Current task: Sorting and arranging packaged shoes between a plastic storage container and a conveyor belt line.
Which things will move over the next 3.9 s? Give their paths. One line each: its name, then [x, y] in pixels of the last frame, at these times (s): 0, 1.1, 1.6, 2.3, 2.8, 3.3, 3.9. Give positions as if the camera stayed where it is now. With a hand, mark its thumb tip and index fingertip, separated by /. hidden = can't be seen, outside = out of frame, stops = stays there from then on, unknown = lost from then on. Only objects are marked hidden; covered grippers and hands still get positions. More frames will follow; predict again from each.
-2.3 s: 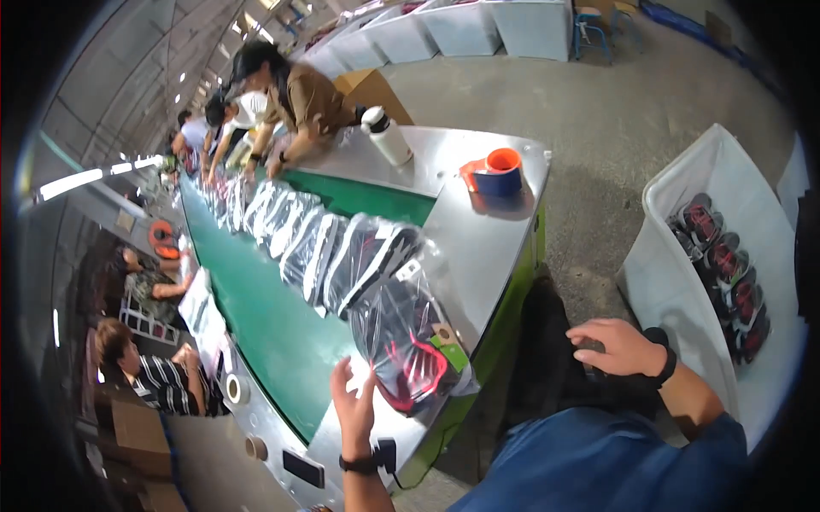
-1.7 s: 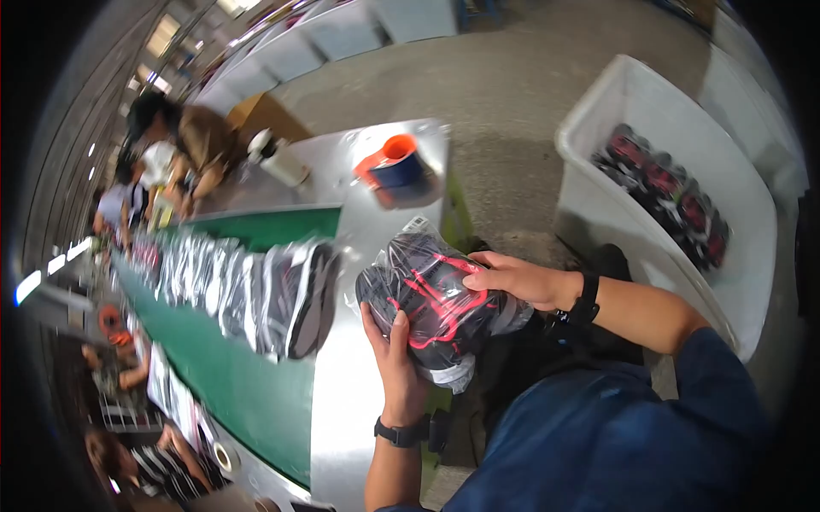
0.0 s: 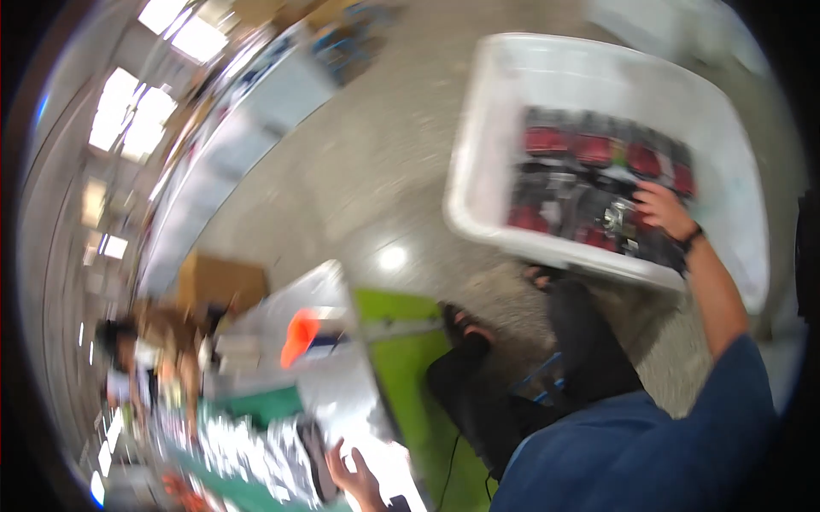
bagged black and red shoes: [305, 458] [313, 440] [345, 453] [380, 487] [403, 429] [619, 204] [656, 230]
left hand: [352, 450]/[340, 441] [280, 460]/[296, 460] [359, 486]/[313, 497] outside [410, 476]/[371, 460] [481, 396]/[449, 356] [403, 433]/[382, 414]
right hand: [649, 206]/[639, 185] [513, 310]/[502, 296] [457, 370]/[442, 355] [403, 470]/[406, 449] [441, 430]/[435, 374] [661, 224]/[657, 199] [660, 214]/[656, 214]

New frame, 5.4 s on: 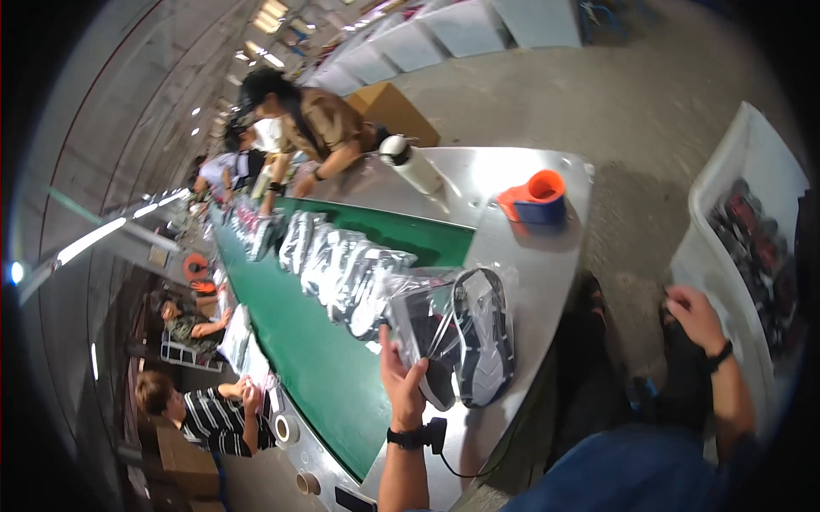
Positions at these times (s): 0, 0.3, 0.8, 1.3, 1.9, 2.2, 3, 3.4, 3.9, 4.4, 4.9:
bagged black and red shoes: [455, 335] [505, 356] [501, 352] [523, 343] [652, 299] [782, 300] [768, 382] stops
bagged shoes with green tag: [378, 292] [378, 292] [378, 292] [378, 292] [378, 292] [378, 292] [378, 292] [378, 292] [378, 292] [430, 298] [508, 318]
left hand: [426, 361]/[387, 329] [467, 384]/[441, 368] [458, 387]/[446, 364] [465, 368]/[489, 348] [615, 317]/[617, 300] [628, 318]/[625, 301] [581, 328]/[576, 311] [544, 355]/[541, 342] [450, 316]/[436, 295] [407, 314]/[403, 310] [482, 338]/[464, 312]
right hand: [673, 305]/[672, 295] [592, 301]/[579, 292] [559, 363]/[555, 328] [589, 340]/[571, 324] [722, 299]/[698, 283] unknown

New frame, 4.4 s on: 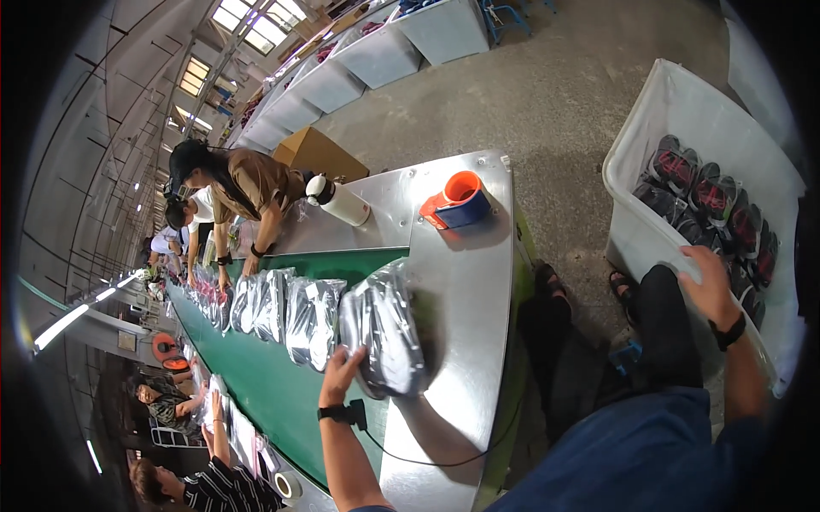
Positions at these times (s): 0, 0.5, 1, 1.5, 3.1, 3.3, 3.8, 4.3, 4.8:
bagged shoes with green tag: [382, 330] [460, 330] [493, 344] [543, 321] [746, 216] [746, 193] [763, 216] [752, 261] [743, 269]
left hand: [363, 351]/[359, 348] [432, 357]/[410, 336] [403, 384]/[400, 355] [457, 353]/[472, 330] [662, 264]/[638, 236] [699, 258]/[667, 223] [703, 253]/[702, 235] [697, 263]/[699, 247] [703, 258]/[701, 246]
right hand: [686, 278]/[687, 252] [480, 338]/[476, 304] [512, 312]/[498, 269] [569, 294]/[558, 252] [730, 278]/[743, 234] [744, 257]/[734, 244] [778, 232]/[785, 206] [764, 270]/[763, 244] [751, 280]/[756, 256]

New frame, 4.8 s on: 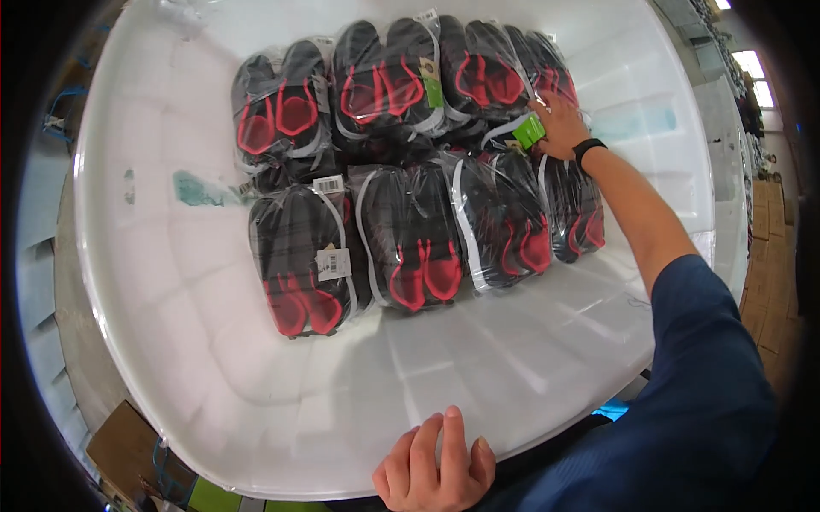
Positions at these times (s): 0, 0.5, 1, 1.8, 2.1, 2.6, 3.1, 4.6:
bagged shoes with green tag: [515, 133] [516, 137] [547, 148] stops
left hand: [473, 437]/[451, 410] [486, 435]/[462, 411] outside outside outside outside outside outside
right hand: [540, 141]/[530, 103] [530, 135]/[548, 96] [434, 475]/[380, 437] outside outside outside outside unknown

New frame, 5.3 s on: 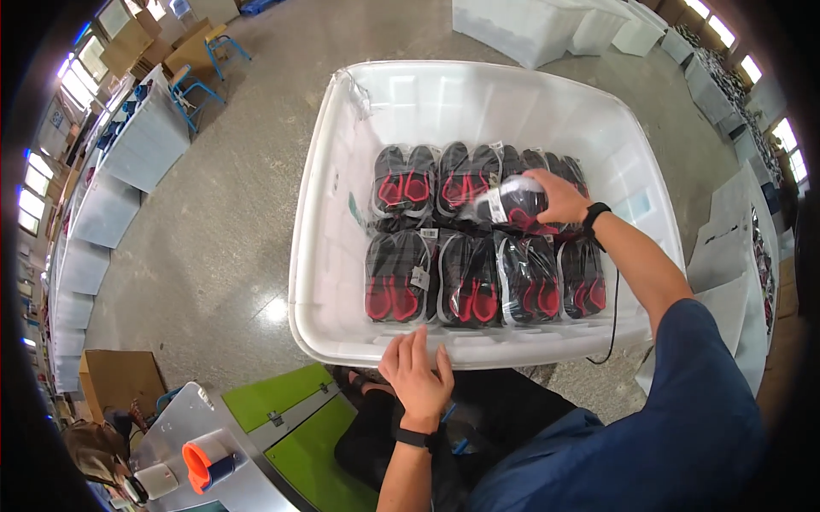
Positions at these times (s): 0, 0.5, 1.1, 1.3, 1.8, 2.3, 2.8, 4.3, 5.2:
bagged black and red shoes: [519, 205] [505, 225] [500, 227] hidden hidden hidden hidden [514, 224] [514, 224]
bagged black and red shoes: outside outside outside outside outside outside outside outside [445, 216]
left hand: [439, 349]/[421, 326] [442, 349]/[433, 329] [449, 345]/[431, 322] [433, 382]/[411, 355] outside outside outside outside outside
right hand: [539, 214]/[528, 169] [512, 230]/[500, 200] [513, 241]/[501, 202] [457, 238]/[435, 208] [439, 367]/[401, 346] [439, 419]/[412, 400] [367, 511]/[336, 498] outside/[324, 478] [451, 229]/[427, 195]

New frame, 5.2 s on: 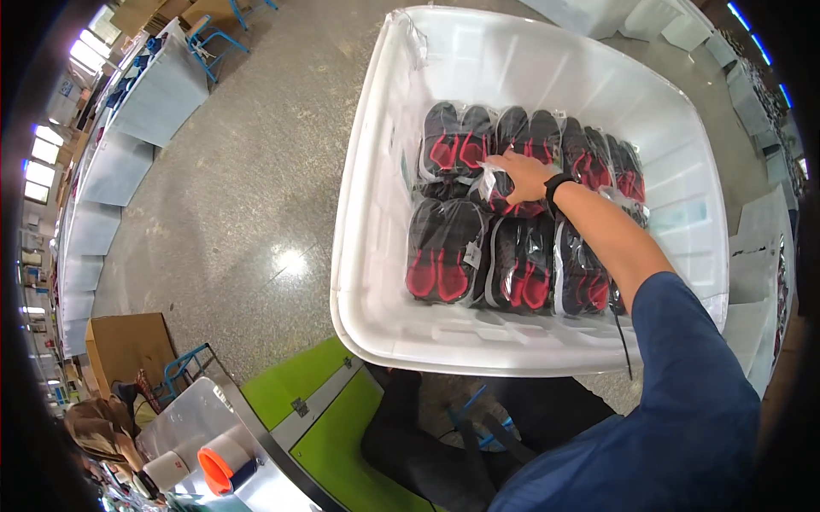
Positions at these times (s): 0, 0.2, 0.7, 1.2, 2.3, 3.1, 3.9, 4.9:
bagged black and red shoes: [510, 187] [495, 188] [490, 191] [497, 196] stops
bagged black and red shoes: hidden hidden hidden hidden outside outside outside [641, 337]
left hand: outside outside [318, 495]/[327, 493] outside/[328, 506] outside outside outside outside/[408, 495]
right hand: [513, 201]/[490, 161] [489, 209]/[469, 170] [472, 200]/[468, 178] [408, 310]/[401, 290] [468, 467]/[450, 462] outside outside [684, 283]/[664, 275]

